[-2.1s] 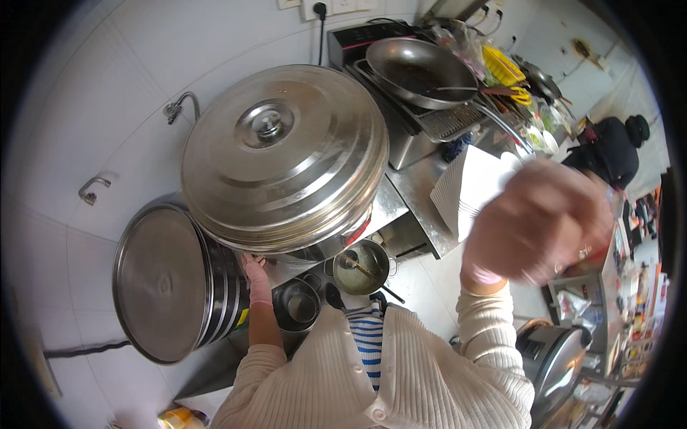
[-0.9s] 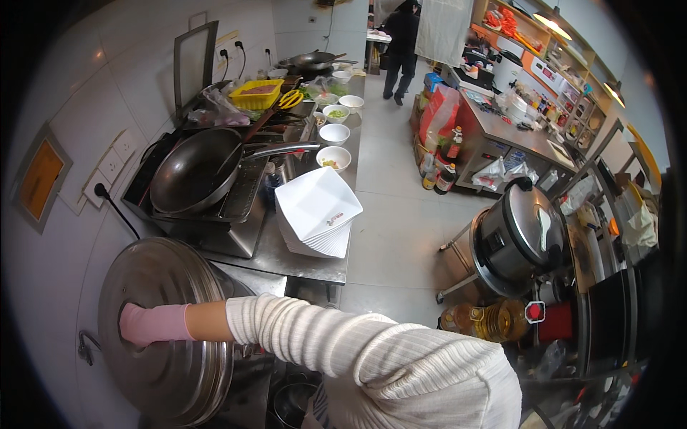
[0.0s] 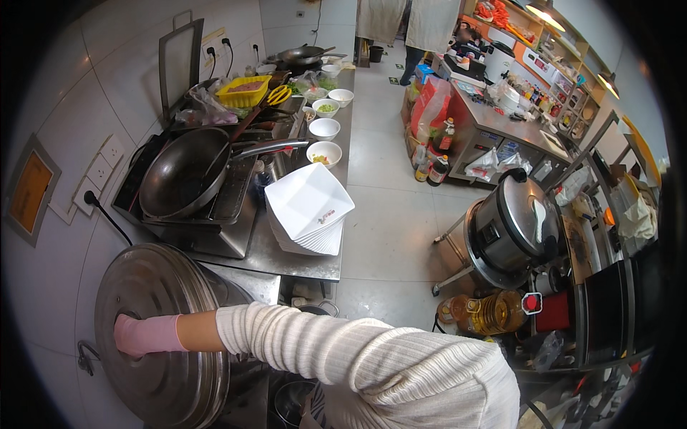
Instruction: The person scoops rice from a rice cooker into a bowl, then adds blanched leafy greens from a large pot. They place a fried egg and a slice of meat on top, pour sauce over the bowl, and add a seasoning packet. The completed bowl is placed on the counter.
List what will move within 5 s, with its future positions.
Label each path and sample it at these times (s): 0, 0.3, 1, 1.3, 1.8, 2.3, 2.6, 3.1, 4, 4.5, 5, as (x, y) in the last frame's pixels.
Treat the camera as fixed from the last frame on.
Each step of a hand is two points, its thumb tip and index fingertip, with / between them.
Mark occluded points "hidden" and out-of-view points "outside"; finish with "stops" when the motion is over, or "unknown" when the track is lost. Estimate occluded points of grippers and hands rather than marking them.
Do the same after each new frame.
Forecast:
left hand: (267, 374)/(266, 372) (269, 373)/(269, 372) (276, 375)/(275, 375) (279, 378)/(279, 378) (291, 388)/(291, 388) (318, 399)/(317, 399) (331, 400)/(330, 400) (332, 401)/(336, 398) (338, 426)/(333, 427) outside outside
right hand: (139, 353)/(133, 345) (139, 353)/(133, 345) (137, 355)/(132, 345) (138, 354)/(133, 347) (139, 350)/(134, 345) (139, 341)/(138, 338) (134, 337)/(133, 331) (132, 335)/(127, 328) (127, 322)/(121, 319) (133, 317)/(126, 315) (138, 331)/(130, 319)

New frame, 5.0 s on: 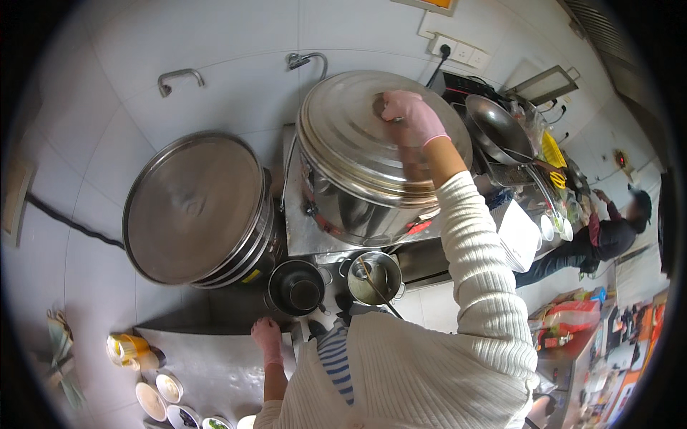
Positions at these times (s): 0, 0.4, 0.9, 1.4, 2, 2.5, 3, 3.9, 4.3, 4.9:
domed steel pot lid with knob: (384, 120) (381, 121) (401, 84) (457, 82) (389, 86) (195, 167) (194, 207) hidden hidden hidden
long wooden chopsticks: (368, 275) (368, 275) (368, 275) (368, 275) (368, 275) (368, 275) (368, 275) (368, 275) (367, 266) (386, 277)
left hand: (270, 321)/(269, 321) (269, 322)/(269, 322) (268, 324)/(267, 325) (267, 324)/(267, 325) (269, 324)/(269, 326) (277, 322)/(274, 321) (278, 322)/(275, 321) (267, 328)/(269, 326) (255, 336)/(251, 332) (259, 329)/(257, 325)
right hand: (389, 117)/(389, 108) (389, 116)/(389, 105) (416, 65)/(413, 61) (432, 50)/(428, 43) (402, 64)/(393, 55) (190, 157)/(184, 147) (189, 198)/(189, 194) (377, 280)/(377, 279) (360, 270)/(360, 262) (381, 287)/(382, 286)

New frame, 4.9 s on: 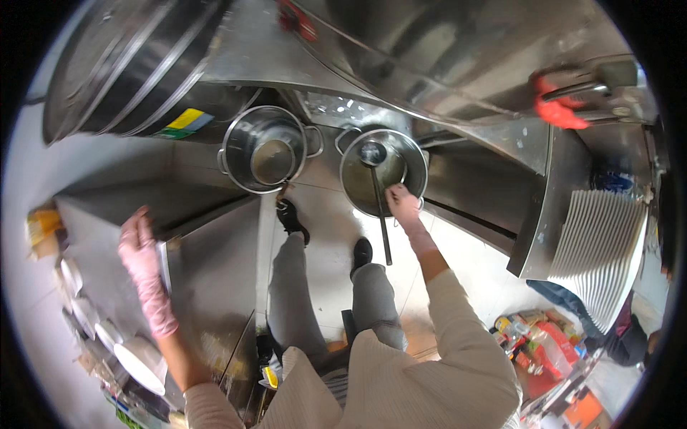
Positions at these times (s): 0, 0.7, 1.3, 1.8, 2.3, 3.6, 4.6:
white bowl of rice: (141, 366) (146, 351) (143, 345) (38, 275) hidden hidden hidden
left hand: (141, 218)/(142, 209) (171, 369)/(176, 357) (167, 354)/(164, 341) (89, 339)/(86, 265) (31, 196)/(68, 132) (38, 120)/(78, 80) (40, 108)/(81, 65)

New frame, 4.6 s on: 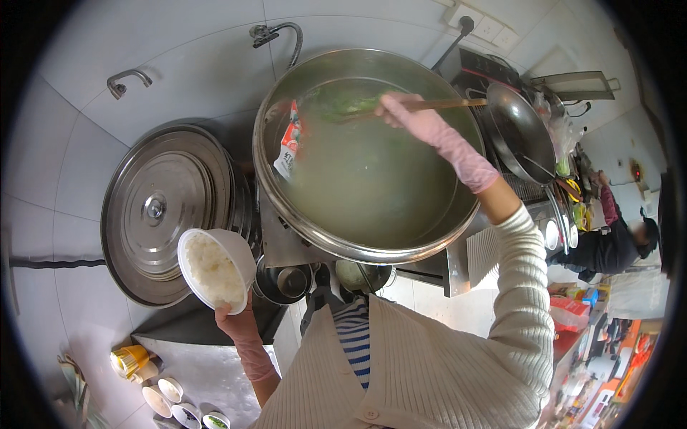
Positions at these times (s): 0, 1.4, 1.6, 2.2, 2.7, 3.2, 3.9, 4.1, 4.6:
long wooden chopsticks: (408, 106) (454, 76) (462, 75) (527, 55) (573, 158) (514, 78) (440, 79) (439, 83) (464, 80)
white bowl of rice: (216, 270) (206, 271) (204, 264) (314, 150) (378, 151) (248, 173) (202, 224) (211, 213) (242, 198)
blanched leafy green: hidden (384, 89) (386, 87) (420, 64) (413, 149) (229, 144) (183, 205) (192, 193) (223, 171)
blanched leafy green: hidden hidden hidden hidden hidden (422, 108) (380, 97) (366, 93) (379, 63)
left hand: (223, 305)/(217, 277) (215, 308)/(207, 279) (207, 307)/(201, 279) (268, 189)/(281, 169) (340, 177)/(343, 155) (219, 237)/(215, 205) (189, 281)/(187, 250) (195, 271)/(194, 238) (211, 258)/(214, 222)
right hand: (382, 98)/(381, 115) (477, 59)/(463, 70) (481, 54)/(463, 66) (580, 46)/(549, 47) (658, 202)/(564, 136) (507, 63)/(484, 77) (445, 59)/(434, 73) (451, 65)/(440, 75) (499, 77)/(482, 82)

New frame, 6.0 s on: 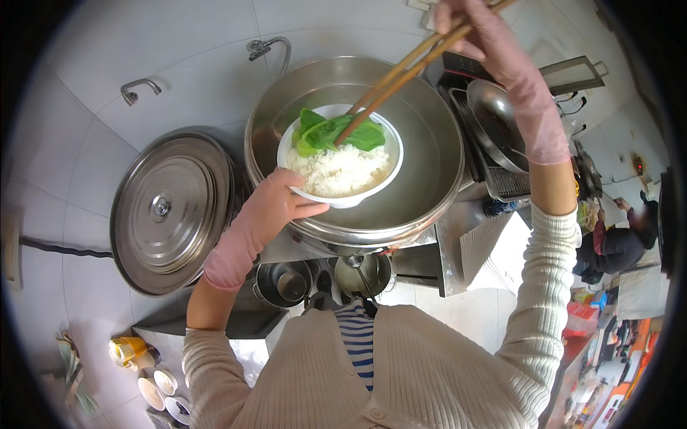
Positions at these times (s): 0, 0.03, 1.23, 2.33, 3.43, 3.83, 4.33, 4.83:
long wooden chopsticks: (424, 58) (428, 56) (387, 79) (421, 73) (401, 69) (353, 89) (349, 82) (415, 65)
white bowl of rice: (340, 156) (339, 156) (165, 217) (212, 185) (245, 164) (171, 226) (179, 230) (210, 188)
blanched leafy green: (339, 133) (338, 133) (158, 211) (205, 172) hidden hidden hidden hidden
blanched leafy green: hidden hidden hidden (338, 83) (215, 154) (161, 216) (169, 221) (200, 176)
blanched leafy green: (300, 103) (300, 103) (300, 103) (300, 103) (300, 103) (300, 103) (282, 128) (315, 85)
left hand: (299, 183)/(312, 171) (296, 182)/(311, 170) (158, 265)/(156, 241) (186, 228)/(196, 202) (212, 207)/(226, 181) (161, 271)/(165, 247) (166, 272)/(171, 251) (185, 233)/(194, 205)
right hand: outside/(446, 34) outside/(455, 32) (362, 84)/(361, 88) (456, 52)/(439, 63) (547, 45)/(444, 56) (323, 97)/(328, 95) (351, 60)/(346, 78) (468, 54)/(444, 59)

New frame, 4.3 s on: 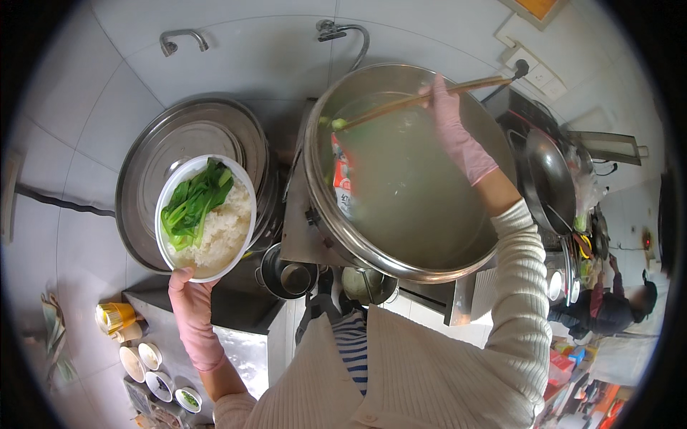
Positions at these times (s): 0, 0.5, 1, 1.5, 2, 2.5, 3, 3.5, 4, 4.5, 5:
long wooden chopsticks: (424, 98) (496, 105) (554, 127) (550, 206) (485, 319) (458, 206) (440, 145) (455, 146) (458, 175) (428, 131) (419, 124)
white bowl of rice: (206, 219) (260, 184) (326, 172) (354, 156) (324, 162) (196, 202) (185, 212) (221, 202) (262, 205) (248, 222) (274, 234)
red and white food packet: (341, 175) (341, 175) hidden hidden hidden (341, 177) (370, 170) (368, 164) stops
blanched leafy green: (196, 206) (251, 167) (320, 154) (346, 138) hidden hidden hidden hidden hidden hidden hidden
blanched leafy green: (341, 125) (395, 94) (457, 98) (473, 214) (343, 252) (182, 189) (169, 200) (207, 189) (249, 189) (236, 207) (257, 226)
small green vegetable stalk: hidden hidden hidden hidden hidden hidden (362, 178) (362, 178) (362, 178) (346, 158) (252, 245)
left hand: (185, 267)/(192, 239) (223, 235)/(235, 198) (282, 208)/(297, 181) (311, 182)/(322, 167) (285, 195)/(298, 174) (180, 256)/(181, 223) (173, 261)/(172, 231) (201, 251)/(204, 219) (235, 252)/(241, 216) (226, 270)/(231, 233) (246, 278)/(252, 236)
right hand: (434, 76)/(422, 93) (547, 112)/(524, 109) (604, 149)/(581, 139) (609, 252)/(568, 206) (487, 388)/(497, 327) (429, 204)/(421, 200) (408, 135)/(399, 143) (468, 119)/(447, 137) (437, 165)/(425, 168) (457, 106)/(442, 121) (509, 67)/(455, 105)

